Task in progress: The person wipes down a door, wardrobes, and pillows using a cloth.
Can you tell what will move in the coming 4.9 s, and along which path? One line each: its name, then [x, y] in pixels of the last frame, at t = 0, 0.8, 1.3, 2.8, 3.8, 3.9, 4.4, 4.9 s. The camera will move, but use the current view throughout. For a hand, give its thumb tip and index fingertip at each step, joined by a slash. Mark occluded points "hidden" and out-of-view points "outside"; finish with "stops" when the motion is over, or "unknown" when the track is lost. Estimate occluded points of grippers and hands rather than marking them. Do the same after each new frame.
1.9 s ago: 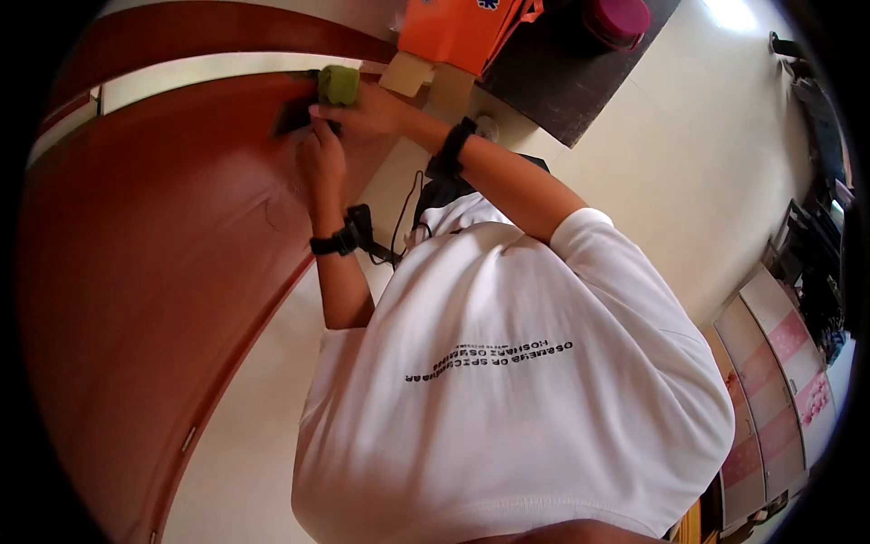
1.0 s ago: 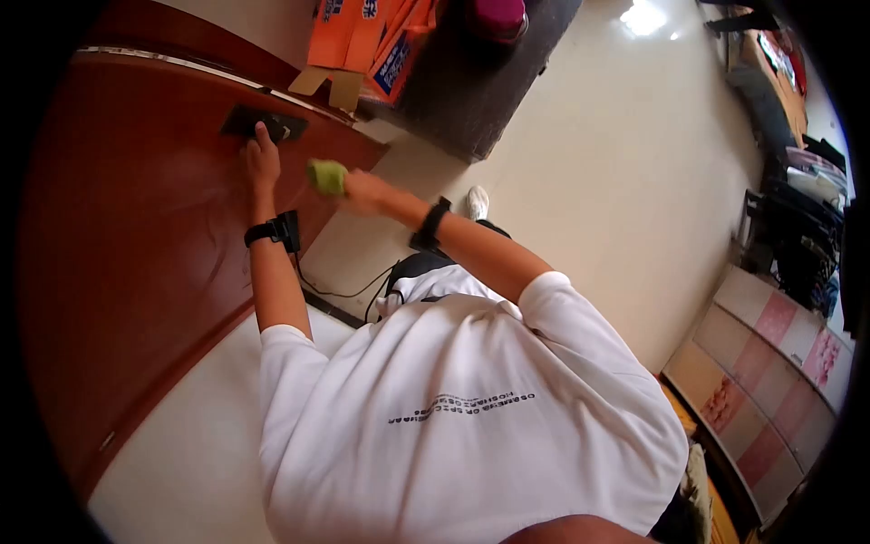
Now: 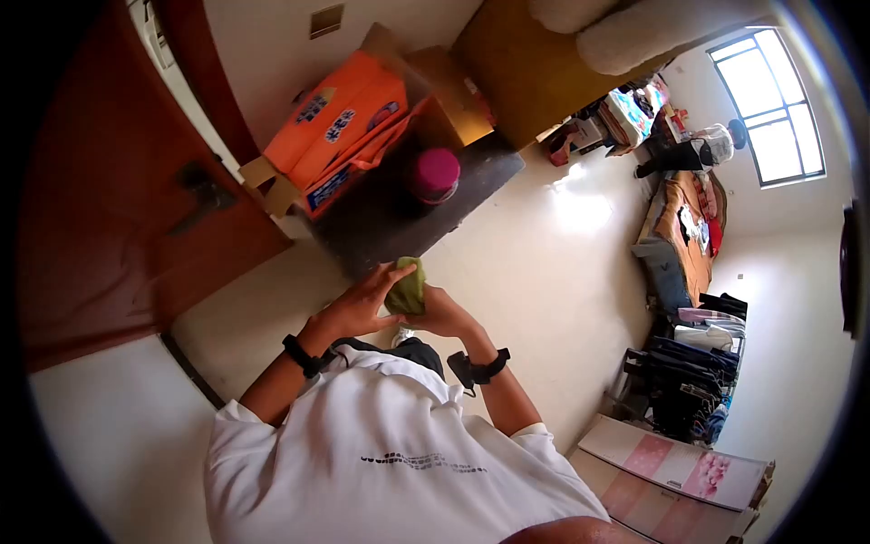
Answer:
green cloth: [406, 287] [448, 249] [467, 206] [485, 164] [754, 246] [749, 251] [745, 237] [745, 346]
red-brown room door: [116, 224] [116, 224] [111, 212] [220, 519] stops
left hand: [407, 322]/[421, 271] [210, 219]/[179, 211] [196, 185]/[171, 180] [564, 126]/[567, 66] [445, 154]/[434, 114] [441, 152]/[430, 112] [432, 126]/[422, 85] [511, 37]/outside
right hand: [411, 327]/[410, 305] [460, 239]/[443, 233] [463, 199]/[467, 190] [492, 151]/[480, 142] [591, 193]/[587, 180] [592, 195]/[588, 181] [596, 208]/[594, 194] [616, 249]/[620, 233]

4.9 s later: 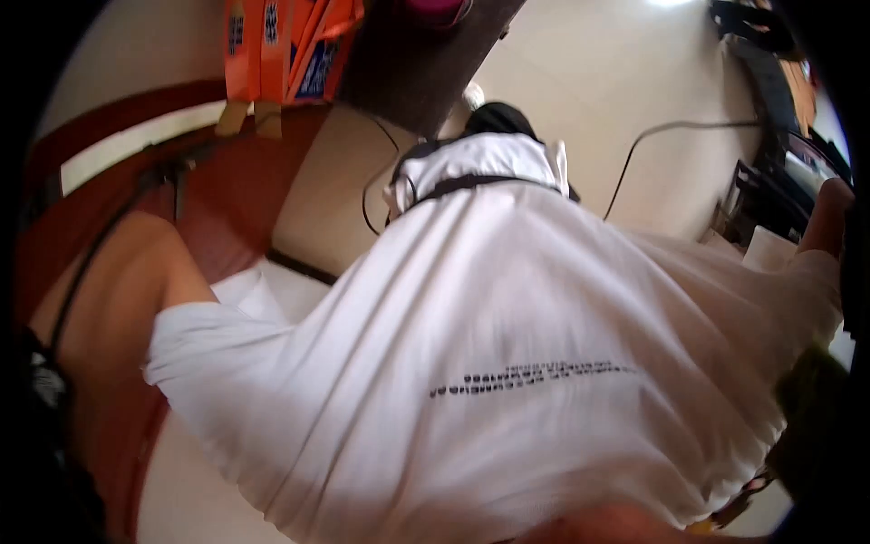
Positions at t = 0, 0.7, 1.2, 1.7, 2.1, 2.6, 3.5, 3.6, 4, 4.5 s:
green cloth: [813, 401] [640, 462] [672, 460] [643, 456] [550, 478] [529, 441] [563, 426] [579, 431] [645, 416] [670, 450]
right hand: [729, 133]/[736, 110] [728, 392]/[744, 400] [687, 445]/[691, 459] [637, 457]/[634, 468] [534, 484]/[532, 488] [510, 440]/[507, 445] [556, 419]/[546, 427] [580, 422]/[572, 432] [641, 420]/[643, 422] [672, 438]/[673, 450]

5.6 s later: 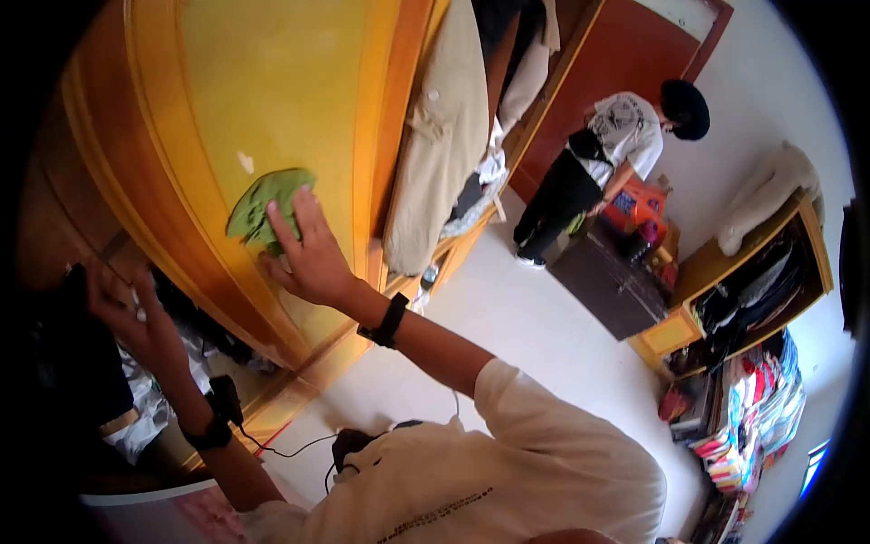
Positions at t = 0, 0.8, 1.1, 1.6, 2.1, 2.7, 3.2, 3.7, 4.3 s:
green cloth: [269, 207] [275, 170] [359, 116] [303, 50] [239, 225] [282, 195] [205, 230] [202, 240] [294, 272]
left hand: [140, 272]/[99, 257] [159, 230]/[121, 214] [166, 232]/[127, 213] [168, 235]/[131, 211] [114, 222]/[134, 192] [127, 212]/[162, 193] [128, 210]/[165, 189] [135, 214]/[164, 206] [132, 217]/[143, 193]
right hand: [272, 259]/[276, 201] [256, 202]/[293, 149] [334, 140]/[368, 109] [279, 50]/[284, 27] [251, 249]/[229, 223] [277, 215]/[284, 179] [203, 277]/[216, 205] [208, 272]/[200, 244] [290, 287]/[295, 269]

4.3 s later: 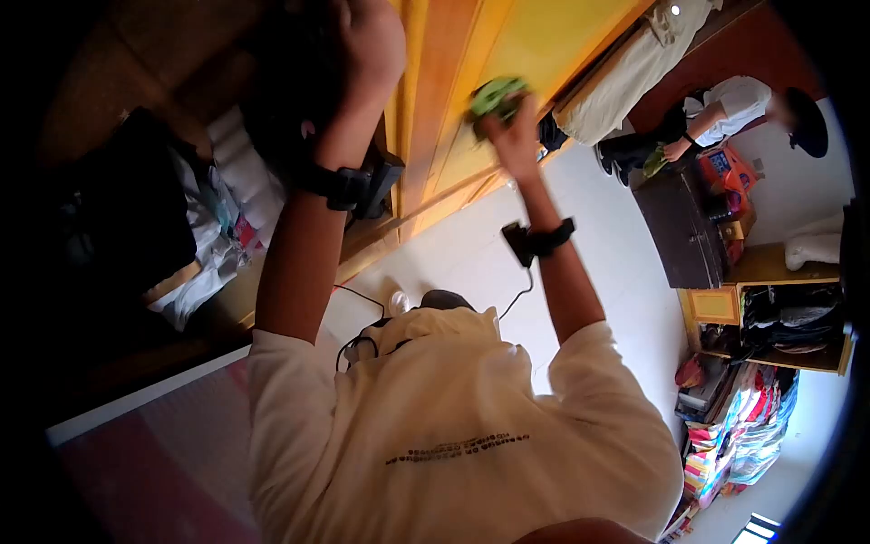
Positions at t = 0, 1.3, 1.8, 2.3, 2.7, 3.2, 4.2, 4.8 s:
green cloth: [498, 103] [522, 99] [450, 185] [498, 84] [609, 9] hidden outside outside
left hand: outside outside [261, 8]/outside [481, 182]/[445, 142] [611, 111]/[652, 34] unknown
right hand: [487, 118]/[501, 101] [521, 111]/[526, 103] [456, 196]/[456, 176] [535, 61]/[517, 56] [625, 102]/[621, 51] unknown

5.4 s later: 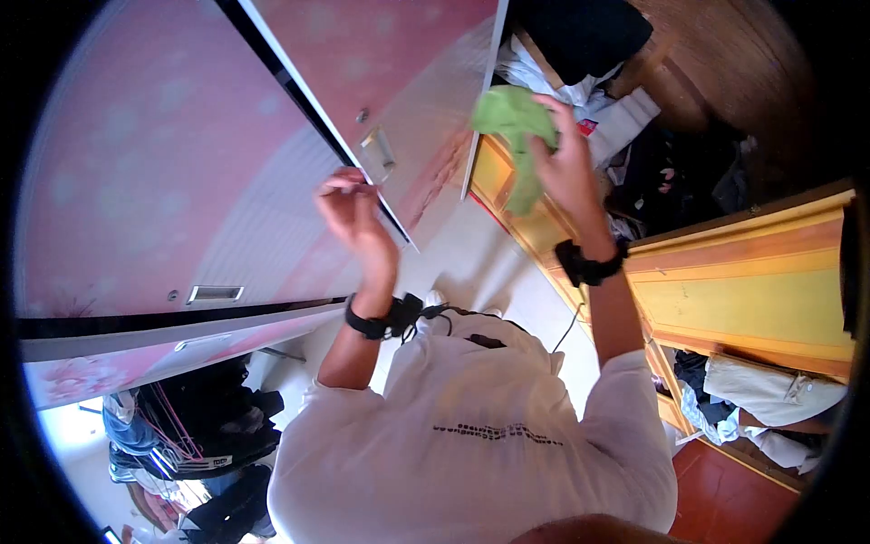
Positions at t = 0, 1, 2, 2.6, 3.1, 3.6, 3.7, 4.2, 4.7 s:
green cloth: [517, 133] [502, 198] [398, 68] [489, 50] [489, 54] [484, 93] [487, 73] [495, 132] [537, 169]
pink floral wardrobe door: [401, 75] [551, 93] [392, 42] [372, 49] [358, 101] [361, 120] [354, 124] [353, 137] [350, 126]
left hand: [377, 193]/[363, 181] [482, 211]/[466, 174] [391, 182]/[384, 183] [372, 160]/[365, 149] [389, 156]/[375, 149] [400, 174]/[383, 159] [406, 179]/[381, 163] [411, 184]/[377, 170] [411, 173]/[379, 167]
right hand: [542, 135]/[547, 99] [510, 170]/[521, 142] [398, 118]/[387, 70] [485, 55]/[505, 27] [493, 33]/[481, 24] [484, 86]/[482, 78] [492, 61]/[486, 49] [499, 134]/[499, 122] [544, 189]/[544, 173]

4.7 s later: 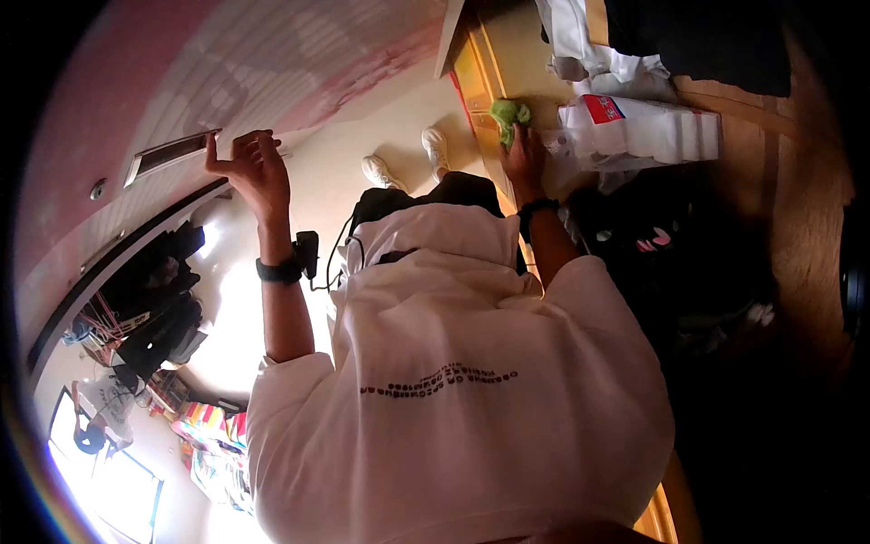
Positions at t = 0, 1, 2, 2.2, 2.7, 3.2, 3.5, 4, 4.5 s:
green cloth: [510, 117] [535, 181] [522, 192] [525, 211] [531, 165] [539, 220] [531, 209] [529, 213] [535, 194]
pink floral wardrobe door: [190, 68] [218, 49] outside stops
left hand: [263, 134]/[216, 133] [269, 154]/[235, 133] [468, 536]/outside [490, 535]/outside [548, 449]/[572, 456] [484, 205]/[494, 209] [474, 178]/[492, 179] [498, 121]/[521, 115] [500, 123]/[522, 119]
right hand: [504, 145]/[516, 127] [533, 195]/[551, 184] [518, 202]/[530, 192] [521, 219]/[531, 215] [508, 170]/[519, 152] [514, 229]/[517, 231] [507, 210]/[512, 206] [511, 220]/[518, 216] [511, 188]/[520, 184]

